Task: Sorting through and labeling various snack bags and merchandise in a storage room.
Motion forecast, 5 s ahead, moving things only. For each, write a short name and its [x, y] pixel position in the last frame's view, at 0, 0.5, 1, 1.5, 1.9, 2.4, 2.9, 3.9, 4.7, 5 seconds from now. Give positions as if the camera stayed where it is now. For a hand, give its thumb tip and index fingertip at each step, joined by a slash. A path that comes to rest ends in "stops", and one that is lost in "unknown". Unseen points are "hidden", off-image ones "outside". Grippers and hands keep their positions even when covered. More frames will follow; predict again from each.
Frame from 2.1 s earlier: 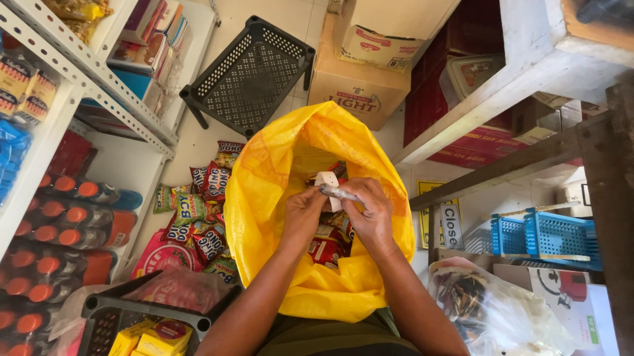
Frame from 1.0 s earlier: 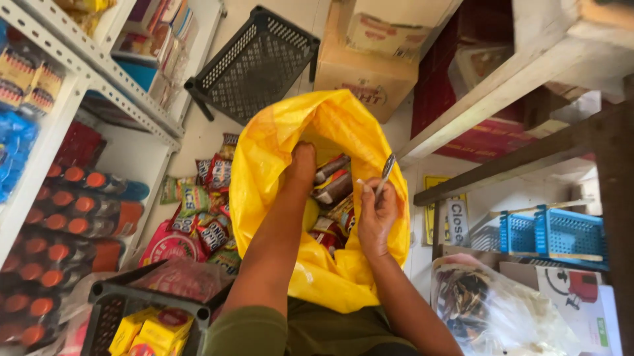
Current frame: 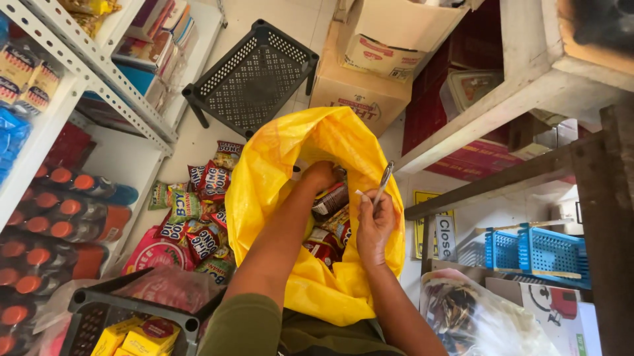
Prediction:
silver ballpoint pen: [383, 184] [390, 181] [407, 174] [431, 180] [409, 155] [383, 156] [375, 161] [344, 159] [345, 184] [347, 183]
green Boy Bawang snack bag: [332, 200] [333, 198] [321, 208] [365, 214] [337, 227] [326, 222] [320, 225] [327, 222] stops
left hand: [341, 175]/[334, 166] [336, 172]/[335, 166] [313, 183]/[318, 172] [336, 194]/[352, 181] [325, 193]/[347, 193] [329, 199]/[331, 185] [330, 205]/[328, 196] [345, 219]/[338, 202] [327, 198]/[327, 196] [328, 199]/[329, 197]
right hand: [364, 198]/[367, 198] [371, 195]/[373, 196] [381, 194]/[382, 194] [404, 185]/[400, 187] [382, 167]/[383, 169] [369, 169]/[370, 170] [363, 174]/[364, 177] [349, 173]/[352, 162] [341, 212]/[340, 213] [341, 210]/[339, 212]

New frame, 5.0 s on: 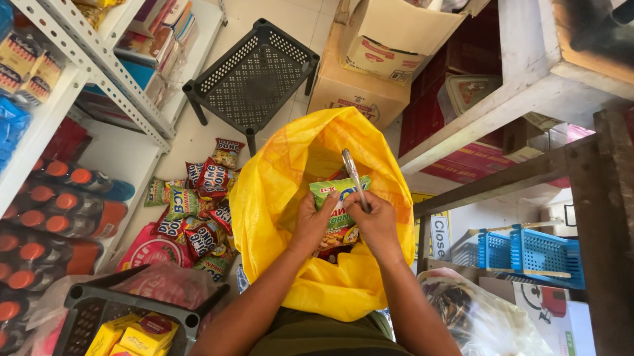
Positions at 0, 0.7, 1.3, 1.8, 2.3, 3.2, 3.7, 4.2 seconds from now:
silver ballpoint pen: [355, 178] [354, 178] [351, 172] [390, 212] [412, 231] [417, 245] stops
green Boy Bawang snack bag: [338, 211] [338, 212] [335, 208] [317, 187] [331, 199] [336, 199] stops
left hand: [335, 193]/[336, 192] [339, 203]/[335, 192] [328, 194]/[330, 190] [313, 184]/[311, 179] [315, 185]/[322, 185] [324, 190]/[330, 187] stops
right hand: [348, 205]/[346, 207] [352, 199]/[361, 198] [353, 192]/[367, 172] [384, 193]/[369, 196] [358, 190]/[367, 201] [362, 198]/[372, 210] [360, 198]/[367, 209] [358, 198]/[366, 211]

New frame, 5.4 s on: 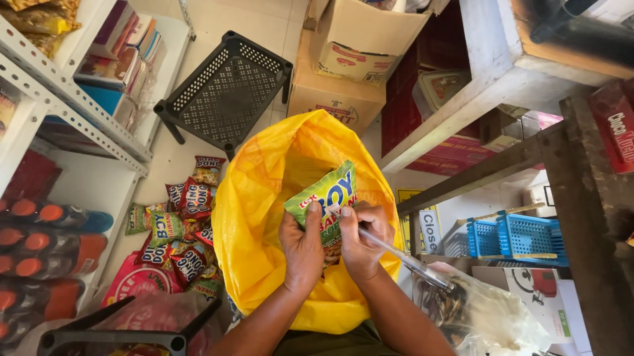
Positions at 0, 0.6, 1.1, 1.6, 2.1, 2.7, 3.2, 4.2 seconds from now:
silver ballpoint pen: [401, 256] [398, 258] [401, 256] [394, 247] [406, 243] [396, 239] [399, 237] [287, 262]
green Boy Bawang snack bag: [327, 209] [326, 209] [327, 210] [326, 211] [247, 169] [156, 223] [181, 248] [181, 248]
left hand: [314, 205]/[319, 203] [314, 205]/[319, 203] [314, 205]/[317, 204] [313, 205]/[318, 204] [214, 175]/[213, 166] [126, 214]/[116, 216] [129, 211]/[101, 217] [303, 188]/[292, 173]
right hand: [346, 208]/[354, 219] [345, 209]/[354, 221] [350, 208]/[358, 220] [352, 208]/[359, 219] [375, 209]/[377, 215] [375, 213]/[367, 217] [378, 209]/[371, 214] [316, 255]/[300, 247]

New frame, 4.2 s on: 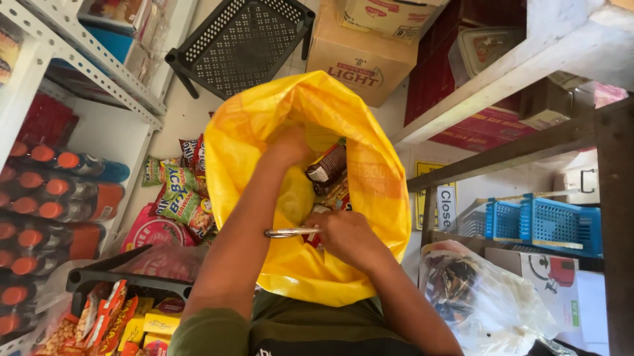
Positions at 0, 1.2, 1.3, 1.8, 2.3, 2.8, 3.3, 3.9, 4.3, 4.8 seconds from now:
silver ballpoint pen: [294, 231] [366, 168] [367, 168] [376, 164] [378, 157] [391, 154] [387, 153] [379, 168] [373, 173] [364, 171]
roll of white price labels: hidden hidden hidden hidden [339, 160] [346, 168] [340, 169] [346, 171] [347, 172] [341, 165]
left hand: [317, 155]/[307, 139] [341, 160]/[333, 150] [344, 158]/[337, 147] [340, 151]/[338, 142] [335, 157]/[342, 142] [343, 170]/[349, 165] [331, 165]/[340, 161] [347, 190]/[351, 181] [342, 182]/[339, 167] [345, 187]/[348, 178]
right hand: [325, 226]/[308, 218] [362, 184]/[363, 169] [363, 185]/[364, 169] [363, 180]/[359, 171] [352, 175]/[345, 170] [364, 170]/[363, 173] [366, 172]/[363, 174] [357, 182]/[353, 176] [353, 186]/[349, 180] [351, 188]/[347, 183]

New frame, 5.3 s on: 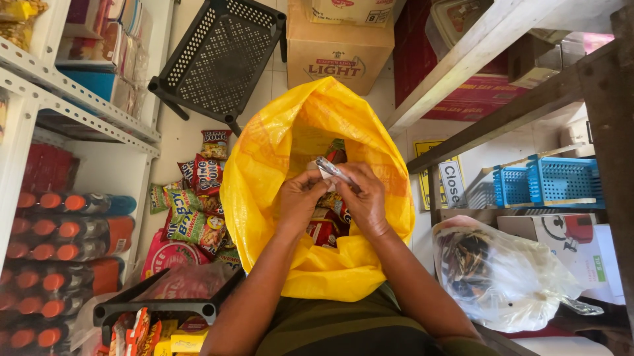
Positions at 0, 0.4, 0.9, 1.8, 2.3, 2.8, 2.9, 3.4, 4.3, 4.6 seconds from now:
silver ballpoint pen: [336, 172] [335, 173] [332, 167] [372, 163] [368, 161] [372, 152] [380, 149] [414, 150] [401, 136] [434, 150]
roll of white price labels: [321, 171] [320, 167] [322, 169] [314, 140] hidden hidden hidden hidden hidden hidden
green Boy Bawang snack bag: [336, 153] [336, 153] [336, 153] [336, 153] [336, 153] [328, 160] [329, 159] [336, 172] [344, 174] [348, 150]
left hand: [329, 182]/[332, 175] [331, 182]/[333, 177] [327, 183]/[329, 176] [319, 132]/[321, 124] [333, 142]/[325, 151] [321, 170]/[321, 173] [320, 163]/[322, 162] [312, 143]/[322, 130] [318, 132]/[326, 146] [280, 130]/[299, 126]
right hand: [340, 181]/[336, 167] [338, 181]/[336, 171] [339, 182]/[336, 175] [361, 173]/[362, 172] [359, 172]/[360, 170] [360, 166]/[361, 166] [364, 164]/[366, 165] [386, 158]/[388, 163] [382, 152]/[383, 152] [405, 154]/[405, 156]

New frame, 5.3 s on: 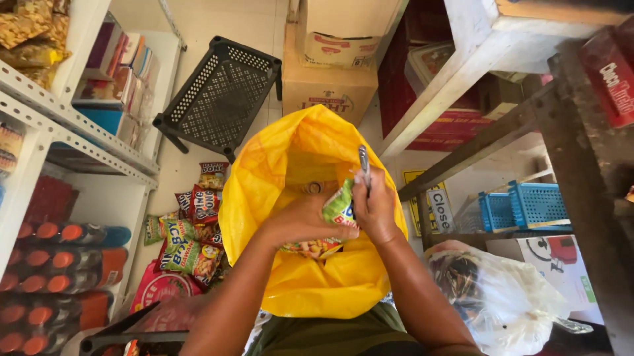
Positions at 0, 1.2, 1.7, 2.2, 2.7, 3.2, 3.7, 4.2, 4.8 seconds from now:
silver ballpoint pen: [365, 167] [341, 166] [340, 170] [350, 161] [351, 166] [354, 167] [429, 173] [394, 223] [405, 226]
green Boy Bawang snack bag: [327, 222] [320, 213] [321, 215] [324, 211] [322, 209] [322, 210] [303, 194] [308, 197] [312, 199]
left hand: [352, 233]/[346, 202] [312, 187]/[320, 189] [325, 196]/[323, 190] [316, 192]/[316, 187] [303, 187]/[314, 188] [305, 189]/[314, 185] [284, 184]/[301, 188] [292, 186]/[312, 186] [298, 192]/[311, 176]
right hand: [362, 179]/[365, 174] [335, 192]/[333, 195] [331, 194]/[337, 191] [332, 191]/[351, 165] [333, 193]/[355, 159] [343, 189]/[358, 154] [416, 158]/[382, 164] [338, 187]/[345, 189] [338, 192]/[350, 201]

